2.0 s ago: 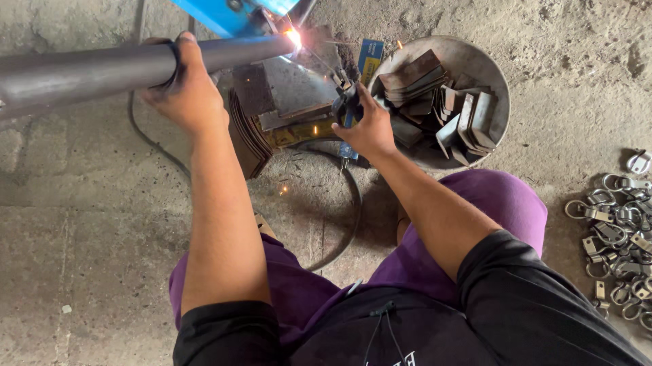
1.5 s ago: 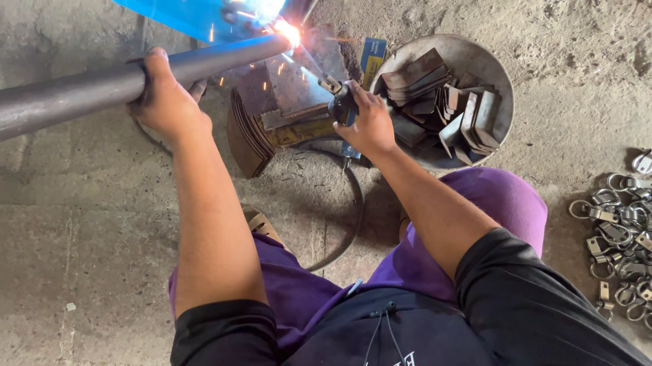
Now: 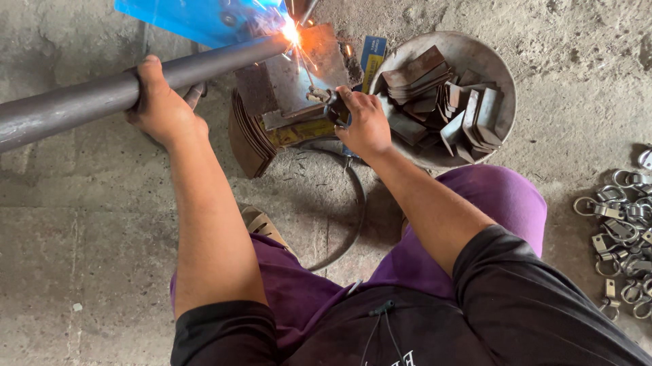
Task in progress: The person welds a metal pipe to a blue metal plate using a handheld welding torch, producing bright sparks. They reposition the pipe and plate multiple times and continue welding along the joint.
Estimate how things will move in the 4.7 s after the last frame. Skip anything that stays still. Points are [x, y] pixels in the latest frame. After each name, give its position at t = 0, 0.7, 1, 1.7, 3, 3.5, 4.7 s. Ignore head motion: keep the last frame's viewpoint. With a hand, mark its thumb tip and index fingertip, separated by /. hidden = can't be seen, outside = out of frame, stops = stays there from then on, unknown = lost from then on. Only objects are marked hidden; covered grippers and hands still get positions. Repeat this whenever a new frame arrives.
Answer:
metal pipe with blue plate attached: [209, 64] [208, 64] [208, 63] [211, 64] [230, 89] [268, 120] [282, 127]
black welding electrode holder: [336, 108] [335, 111] [334, 109] [336, 109] [362, 62] [340, 59] [333, 73]
left hand: [149, 59]/[139, 66] [148, 58]/[127, 80] [149, 58]/[127, 80] [153, 60]/[137, 73] [222, 103]/[199, 100] [298, 184]/[285, 170] [298, 198]/[295, 186]
right hand: [340, 130]/[340, 88] [339, 133]/[338, 91] [339, 131]/[339, 94] [340, 132]/[339, 93] [339, 91]/[371, 47] [328, 100]/[350, 44] [325, 109]/[337, 56]

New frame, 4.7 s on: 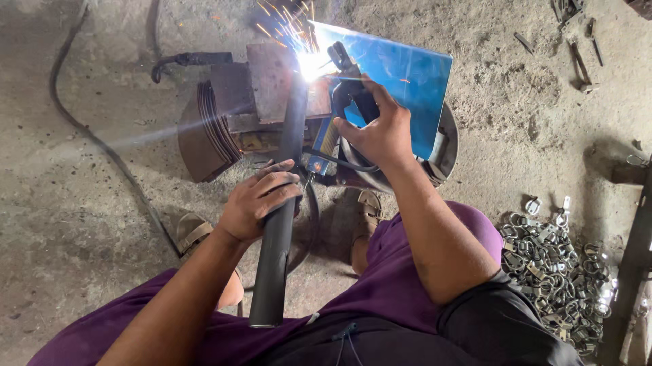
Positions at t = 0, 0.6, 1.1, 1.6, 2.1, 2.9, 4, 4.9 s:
metal pipe with blue plate attached: [293, 127] [295, 130] [296, 134] [295, 133] [295, 134] [298, 130] [309, 129] [308, 133]
black welding electrode holder: [354, 89] [358, 91] [358, 92] [362, 89] [359, 91] [361, 90] [373, 91] [387, 87]
right hand: [337, 120]/[363, 75] [340, 122]/[359, 83] [341, 123]/[364, 81] [343, 121]/[372, 76] [341, 124]/[368, 80] [344, 123]/[369, 79] [353, 125]/[383, 81] [361, 117]/[400, 74]

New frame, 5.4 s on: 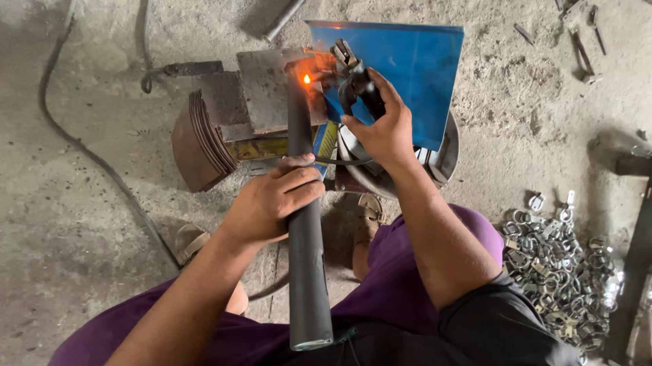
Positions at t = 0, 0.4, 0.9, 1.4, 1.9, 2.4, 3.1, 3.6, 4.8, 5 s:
metal pipe with blue plate attached: [301, 130] [298, 132] [317, 144] [307, 139] [307, 138] [307, 141] [305, 141] [303, 138] [298, 134] [296, 132]
black welding electrode holder: [359, 83] [336, 90] [367, 71] [351, 96] [345, 94] [345, 93] [346, 93] [349, 92] [354, 88] [355, 88]
left hand: [311, 206]/[318, 189] [314, 210]/[324, 195] [329, 242]/[342, 229] [319, 222]/[325, 209] [320, 219]/[324, 203] [323, 219]/[324, 204] [326, 217]/[325, 201] [322, 214]/[319, 198] [316, 208]/[310, 192] [314, 205]/[306, 188]
right hand: [343, 118]/[370, 68] [330, 126]/[345, 74] [353, 109]/[380, 62] [342, 128]/[362, 84] [338, 129]/[355, 86] [339, 127]/[356, 84] [339, 127]/[357, 83] [341, 125]/[359, 82] [343, 122]/[366, 80] [344, 121]/[366, 79]

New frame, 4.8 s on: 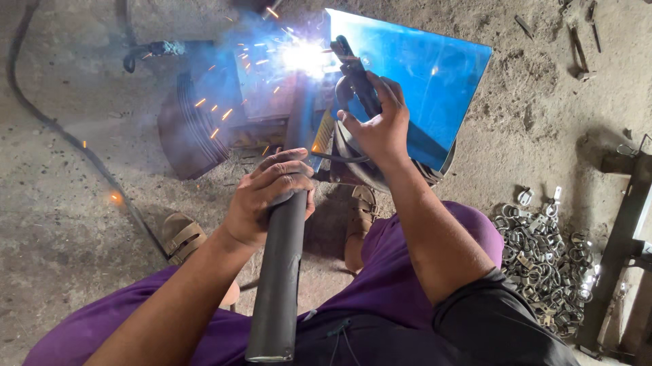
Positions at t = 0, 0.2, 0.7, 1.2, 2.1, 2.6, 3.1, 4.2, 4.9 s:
metal pipe with blue plate attached: [300, 124] [298, 122] [293, 121] [291, 114] [286, 111] [283, 110] [284, 109] [247, 67] outside
black welding electrode holder: [357, 80] [357, 80] [359, 81] [360, 81] [356, 85] [357, 88] [353, 87] [477, 124] [491, 121]
left hand: [315, 201]/[310, 185] [313, 197]/[306, 180] [303, 182]/[294, 169] [299, 174]/[286, 161] [292, 163]/[272, 153] [282, 155]/[262, 147] [284, 158]/[267, 152] [230, 20]/outside [256, 90]/[249, 91]
right hand: [343, 114]/[369, 72] [344, 113]/[369, 72] [342, 113]/[368, 72] [343, 114]/[366, 76] [341, 117]/[366, 80] [339, 120]/[368, 86] [336, 117]/[363, 85] [491, 120]/[466, 121] [515, 114]/[486, 115]

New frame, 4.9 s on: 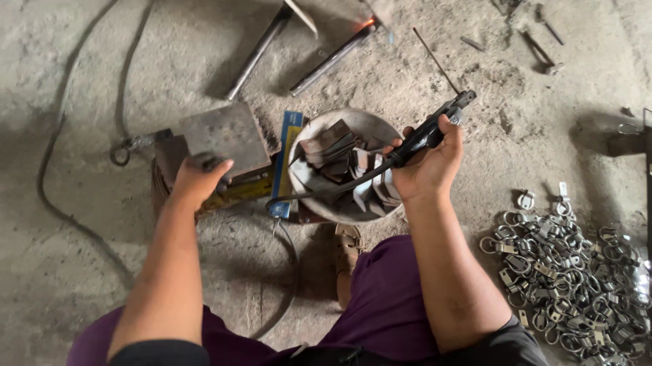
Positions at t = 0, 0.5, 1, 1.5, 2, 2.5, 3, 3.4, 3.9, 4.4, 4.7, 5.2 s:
black welding electrode holder: [428, 132] [367, 133] [353, 133] [353, 134] [371, 131] [376, 129] [394, 124] [403, 124] [422, 113] [427, 113] [374, 120] [335, 135]
large curved rusty metal plate: [158, 193] [158, 193] [164, 201] [149, 202] [123, 219] [241, 101] [247, 113] [232, 118] stops
small bent metal bracket: hidden hidden hidden hidden hidden hidden hidden hidden [369, 158] [275, 73] [233, 145] [258, 163]
left hand: [229, 164]/[227, 165] [198, 219]/[193, 234] [226, 227]/[206, 218] [192, 221]/[158, 217] [118, 236]/[112, 243] [215, 149]/[225, 125] [251, 169]/[259, 148] [312, 163]/[311, 151] [371, 180]/[366, 182] [267, 109]/[258, 109] [245, 177]/[230, 166] [263, 181]/[259, 178]
right hand: [446, 119]/[423, 127] [372, 121]/[358, 128] [358, 124]/[346, 127] [357, 127]/[345, 129] [364, 132]/[364, 132] [365, 131]/[369, 127] [387, 134]/[388, 125] [402, 132]/[395, 124] [425, 121]/[417, 115] [426, 115]/[423, 117] [368, 123]/[368, 121] [321, 143]/[330, 135]

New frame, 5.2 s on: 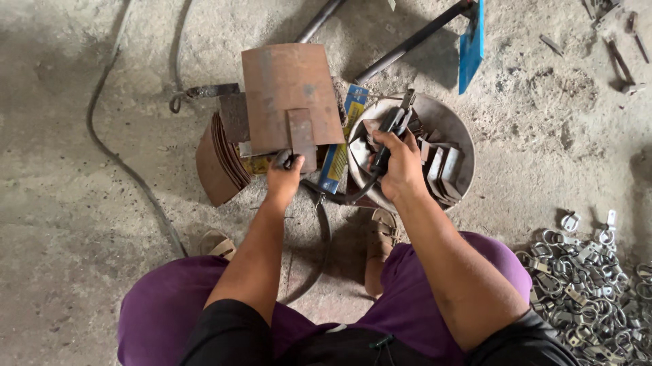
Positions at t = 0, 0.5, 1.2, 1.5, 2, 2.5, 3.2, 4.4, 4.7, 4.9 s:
black welding electrode holder: [393, 127] [391, 129] [381, 127] [374, 130] [351, 147] [348, 157] [350, 150] [349, 150] [348, 152] [348, 156]
left hand: [302, 156]/[298, 152] [303, 156]/[299, 154] [303, 155]/[300, 154] [304, 155]/[299, 153] [304, 157]/[301, 157] [304, 157]/[302, 158] [300, 160]/[285, 164] [300, 161]/[291, 160] [298, 161]/[279, 166] [300, 159]/[288, 161]
right hand: [378, 133]/[387, 125] [374, 138]/[385, 125] [360, 146]/[384, 122] [353, 156]/[380, 127] [331, 173]/[366, 132] [338, 167]/[362, 139] [329, 171]/[363, 128] [329, 178]/[357, 139] stops

